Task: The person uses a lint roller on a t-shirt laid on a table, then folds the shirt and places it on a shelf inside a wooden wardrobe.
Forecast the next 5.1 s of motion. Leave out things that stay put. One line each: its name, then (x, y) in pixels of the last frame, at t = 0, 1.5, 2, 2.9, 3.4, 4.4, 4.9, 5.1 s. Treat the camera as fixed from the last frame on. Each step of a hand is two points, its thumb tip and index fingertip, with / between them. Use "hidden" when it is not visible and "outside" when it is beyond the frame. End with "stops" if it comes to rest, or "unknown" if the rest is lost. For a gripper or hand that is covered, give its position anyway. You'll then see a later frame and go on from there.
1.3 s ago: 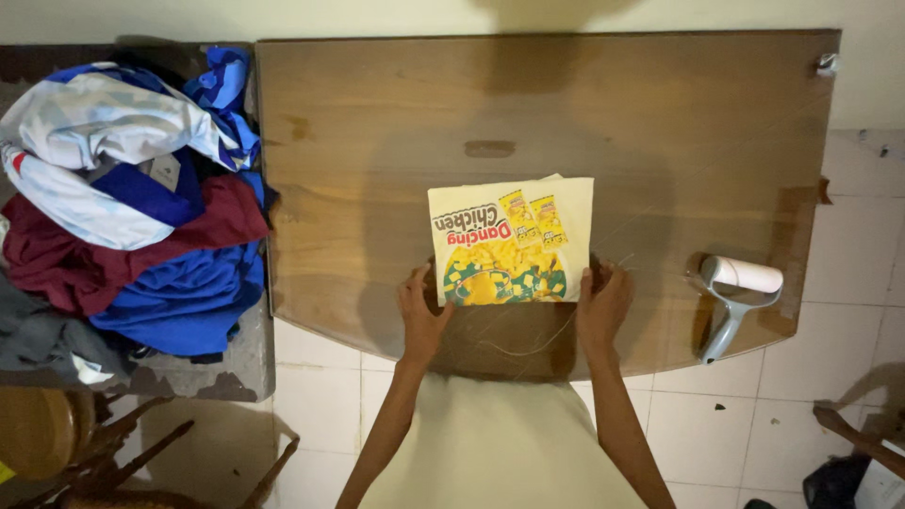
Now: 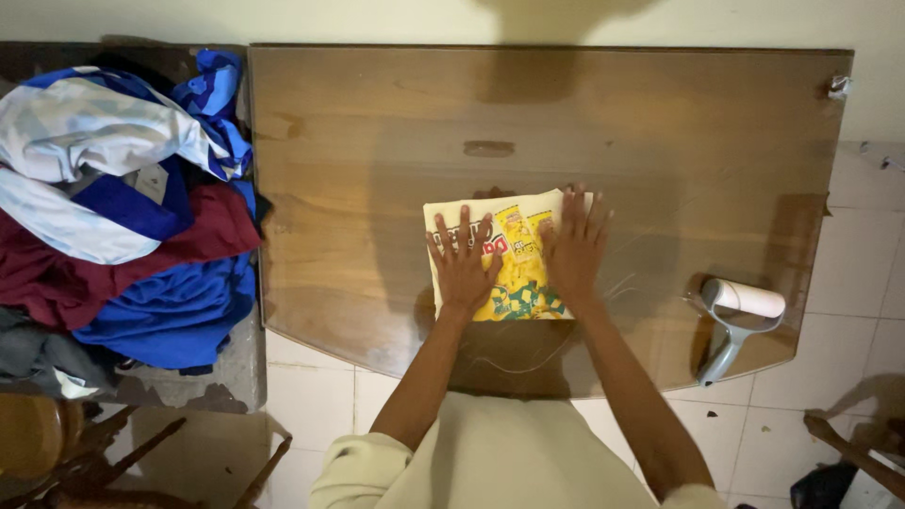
cream printed t-shirt: (509, 256) (504, 287) (512, 298) (538, 308) (529, 273) (514, 277) (509, 285) (508, 286)
left hand: (499, 251)/(487, 216) (454, 289)/(452, 282) (442, 284)/(465, 274) (467, 292)/(484, 281) (467, 295)/(452, 274) (444, 291)/(439, 279) (447, 245)/(440, 244) (443, 237)/(438, 235)
right hand: (542, 225)/(570, 193) (523, 301)/(541, 270) (463, 301)/(477, 272) (596, 302)/(591, 282) (577, 313)/(596, 303) (572, 302)/(590, 291) (572, 251)/(584, 242) (578, 253)/(586, 244)

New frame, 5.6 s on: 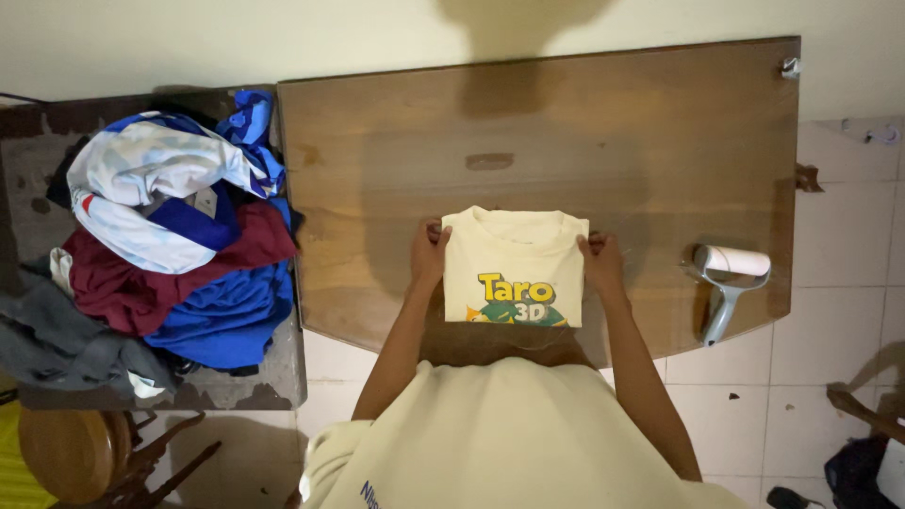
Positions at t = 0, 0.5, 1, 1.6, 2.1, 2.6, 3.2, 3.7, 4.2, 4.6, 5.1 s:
cream printed t-shirt: (515, 267) (515, 265) (513, 269) (506, 291) (438, 368) (386, 474) outside outside outside outside outside
left hand: (450, 229)/(440, 226) (454, 279)/(445, 273) (462, 281)/(439, 269) (475, 297)/(455, 257) (383, 347)/(404, 312) (349, 459)/(394, 403) outside outside outside outside outside
right hand: (580, 239)/(594, 239) (581, 268)/(590, 267) (563, 275)/(581, 266) (536, 295)/(547, 273) (484, 400)/(506, 366) outside/(428, 488) outside outside outside outside outside

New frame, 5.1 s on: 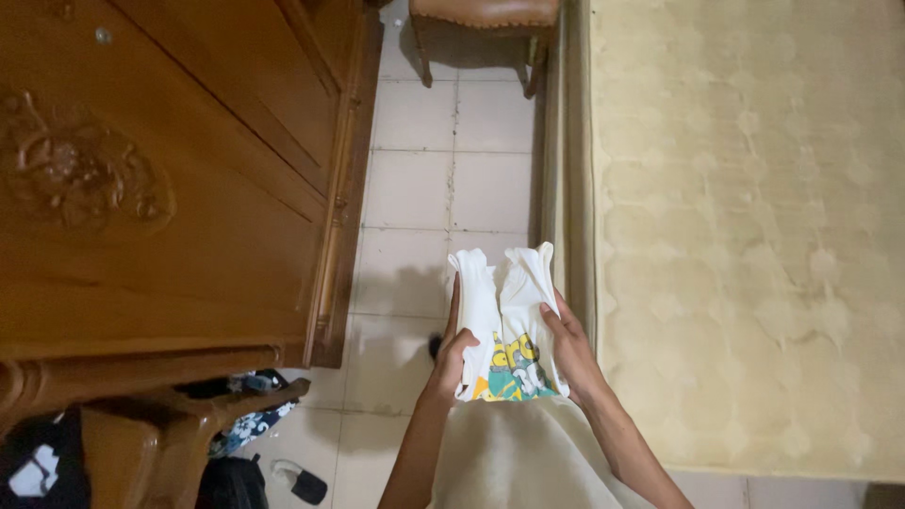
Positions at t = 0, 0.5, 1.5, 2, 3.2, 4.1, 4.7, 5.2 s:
cream printed t-shirt: (506, 325) (506, 251) (482, 218) (417, 230) (51, 64) (57, 89) (54, 72) (55, 83)
left hand: (477, 342)/(465, 272) (481, 255)/(469, 202) (464, 228)/(433, 187) (386, 255)/(350, 213) (42, 149)/(39, 136) (29, 167)/(20, 161) (16, 153)/outside (22, 93)/outside
right hand: (544, 309)/(544, 287) (537, 228)/(535, 209) (504, 193)/(490, 185) (438, 201)/(423, 196) outside outside/(52, 6) outside outside

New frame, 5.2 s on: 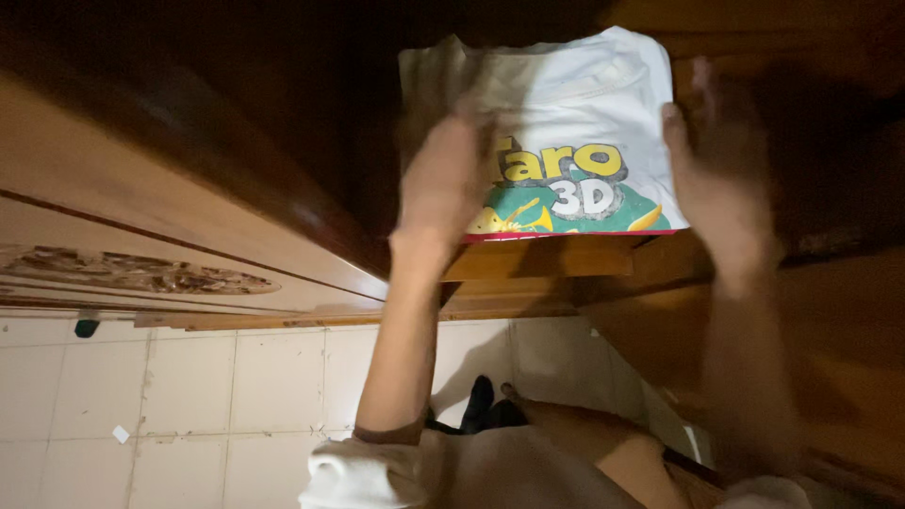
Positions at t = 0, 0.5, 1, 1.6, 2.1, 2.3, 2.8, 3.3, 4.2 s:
cream printed t-shirt: (542, 139) (502, 122) (502, 122) (502, 122) (502, 122) (502, 122) (502, 122) hidden hidden
left hand: (494, 137)/(477, 83) (502, 121)/(484, 51) (496, 118)/(481, 65) (486, 137)/(473, 100) (545, 236)/(557, 189) (538, 323)/(561, 302) (497, 456)/(511, 433) outside outside
right hand: (671, 113)/(704, 68) (525, 132)/(559, 69) (539, 101)/(568, 45) (568, 129)/(583, 81) (733, 203)/(706, 181) (666, 276)/(635, 272) (523, 411)/(505, 398) outside outside

